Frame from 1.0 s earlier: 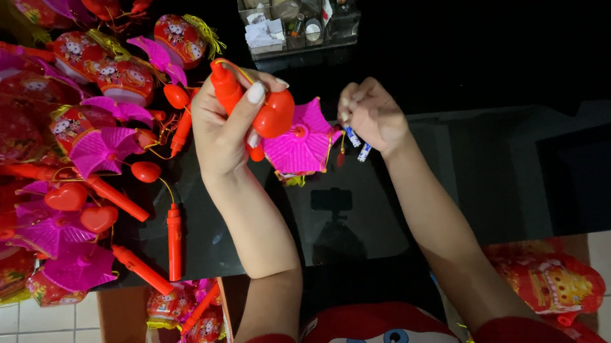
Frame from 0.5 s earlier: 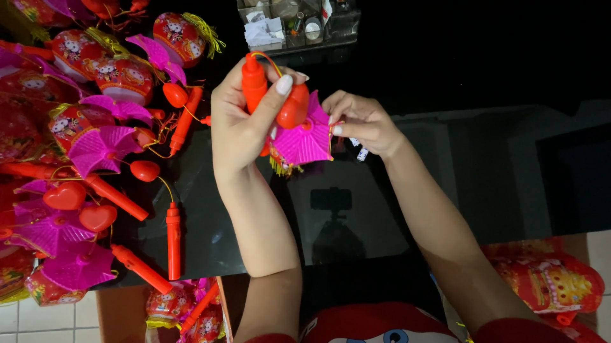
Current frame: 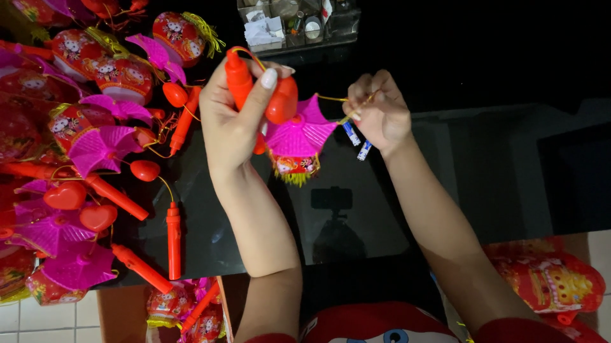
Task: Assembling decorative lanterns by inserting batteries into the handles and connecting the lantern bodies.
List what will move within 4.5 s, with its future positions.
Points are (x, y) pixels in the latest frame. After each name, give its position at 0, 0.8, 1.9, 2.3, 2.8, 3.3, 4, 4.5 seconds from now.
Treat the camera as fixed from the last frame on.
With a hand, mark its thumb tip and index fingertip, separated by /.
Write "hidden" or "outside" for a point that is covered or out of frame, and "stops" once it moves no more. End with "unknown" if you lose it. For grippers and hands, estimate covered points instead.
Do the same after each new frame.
red lantern with pink roof, heart and stick handle: (294, 131) (300, 113) (299, 94) (320, 92) (329, 91) (350, 85) (357, 91) (361, 97)
left hand: (273, 76)/(266, 76) (251, 64)/(248, 68) (243, 49)/(246, 55) (282, 44)/(283, 56) (271, 50)/(281, 40) (320, 91)/(298, 65) (314, 80)/(304, 53) (338, 103)/(295, 30)
right hand: (374, 98)/(373, 93) (347, 110)/(346, 100) (320, 129)/(333, 108) (321, 115)/(327, 117) (318, 132)/(340, 73) (362, 105)/(351, 64) (379, 103)/(352, 77) (390, 100)/(353, 84)

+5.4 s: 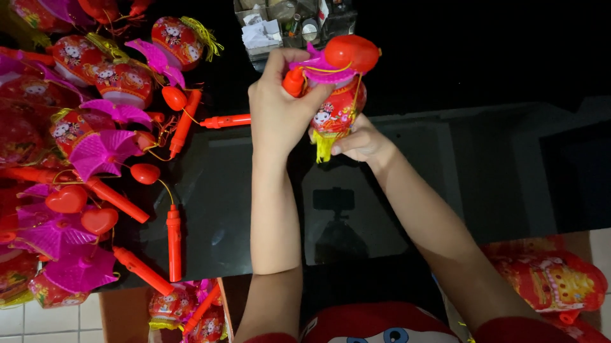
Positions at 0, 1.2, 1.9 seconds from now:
red lantern with pink roof, heart and stick handle: (335, 91) (297, 68) (312, 68)
left hand: (331, 84)/(310, 64) (287, 65)/(256, 58) (302, 69)/(272, 62)
right hand: (330, 152)/(316, 116) (335, 132)/(334, 132) (326, 114)/(332, 111)

